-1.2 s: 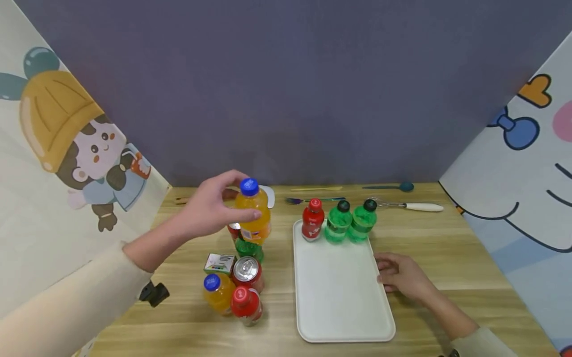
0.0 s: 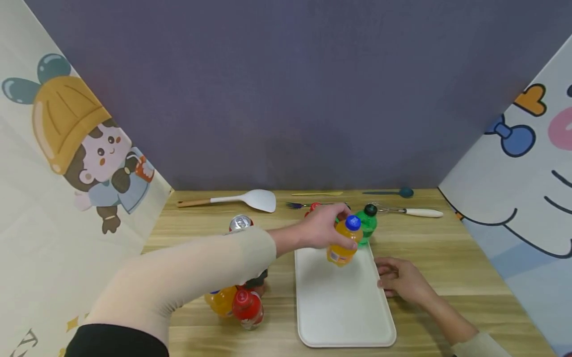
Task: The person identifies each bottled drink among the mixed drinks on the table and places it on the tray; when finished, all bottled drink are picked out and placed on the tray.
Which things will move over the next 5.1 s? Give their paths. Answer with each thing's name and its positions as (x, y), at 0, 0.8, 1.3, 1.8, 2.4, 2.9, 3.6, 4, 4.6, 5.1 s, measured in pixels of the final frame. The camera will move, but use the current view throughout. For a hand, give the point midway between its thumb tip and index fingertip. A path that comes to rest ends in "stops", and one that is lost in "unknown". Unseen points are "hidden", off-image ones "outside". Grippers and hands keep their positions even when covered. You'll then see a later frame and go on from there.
orange juice bottle with blue cap: (345, 242) (364, 260) (366, 261) (367, 258) stops
left hand: (359, 234) (379, 252) (381, 253) (382, 250) (380, 249) (374, 243) (328, 238) (288, 233) (228, 256) (213, 286)

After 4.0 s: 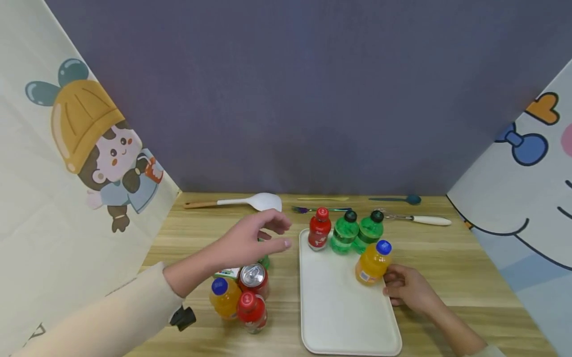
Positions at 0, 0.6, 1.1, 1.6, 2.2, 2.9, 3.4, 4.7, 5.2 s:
orange juice bottle with blue cap: (225, 297) (225, 297) (225, 297) (225, 297) (222, 297) (222, 296) (222, 296) (202, 289) (199, 263)
left hand: (294, 236) (233, 258) (218, 286) (222, 298) (228, 297) (230, 296) (230, 297) (204, 284) (199, 259)

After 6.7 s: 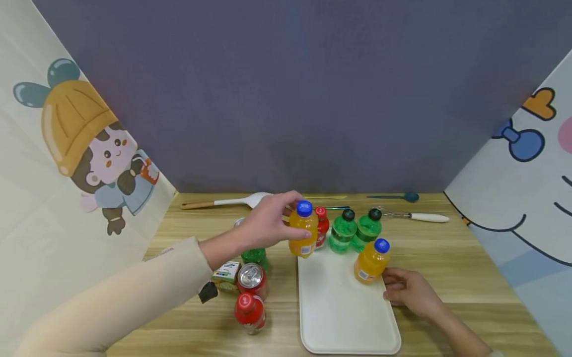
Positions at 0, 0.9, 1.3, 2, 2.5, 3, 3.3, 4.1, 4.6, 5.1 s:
orange juice bottle with blue cap: (303, 229) (340, 249) (347, 255) stops
left hand: (312, 223) (352, 245) (362, 251) (360, 256) (360, 256) (353, 240) (333, 242) (260, 273) (245, 298) (248, 313)

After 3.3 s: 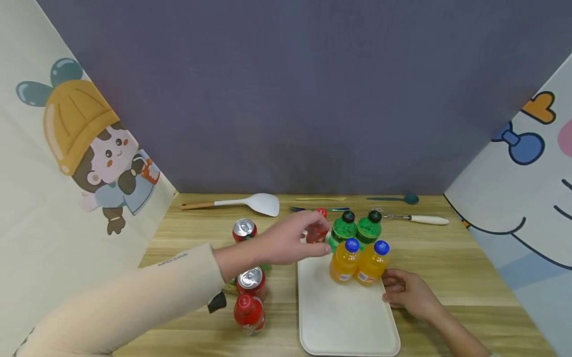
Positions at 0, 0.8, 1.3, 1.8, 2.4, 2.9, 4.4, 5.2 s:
red bottle with red cap: (249, 312) (249, 312) (249, 312) (249, 313) (249, 316) (246, 323) (268, 291) (304, 256)
left hand: (333, 243) (260, 274) (244, 299) (248, 313) (253, 317) (251, 325) (274, 293) (313, 251)

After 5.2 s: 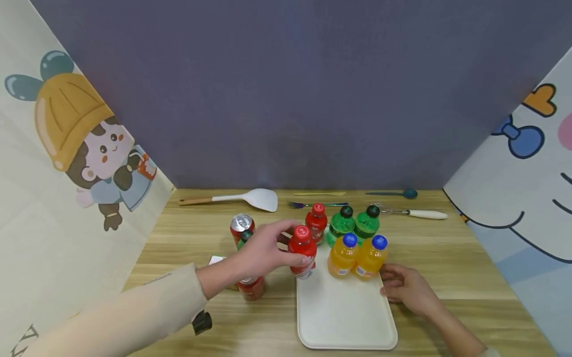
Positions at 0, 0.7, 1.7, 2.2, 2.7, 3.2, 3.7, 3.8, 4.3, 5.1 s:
red bottle with red cap: (302, 252) (313, 251) stops
left hand: (311, 246) (323, 246) (324, 250) (324, 249) (304, 237) (256, 227) (252, 243) (253, 244) (254, 245) (257, 248)

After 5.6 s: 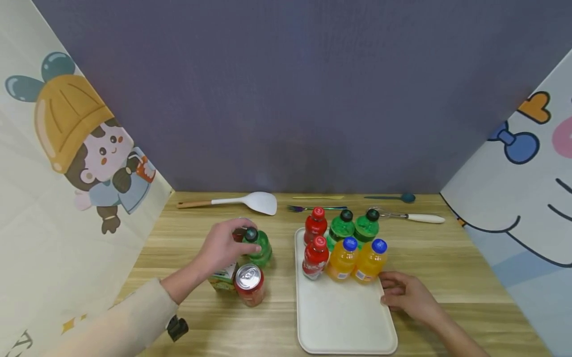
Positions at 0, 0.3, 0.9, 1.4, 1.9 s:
green soda bottle with black cap: (257, 248) (260, 241) (269, 239) (295, 259) (323, 282)
left hand: (260, 242) (262, 233) (271, 226) (301, 246) (337, 275)

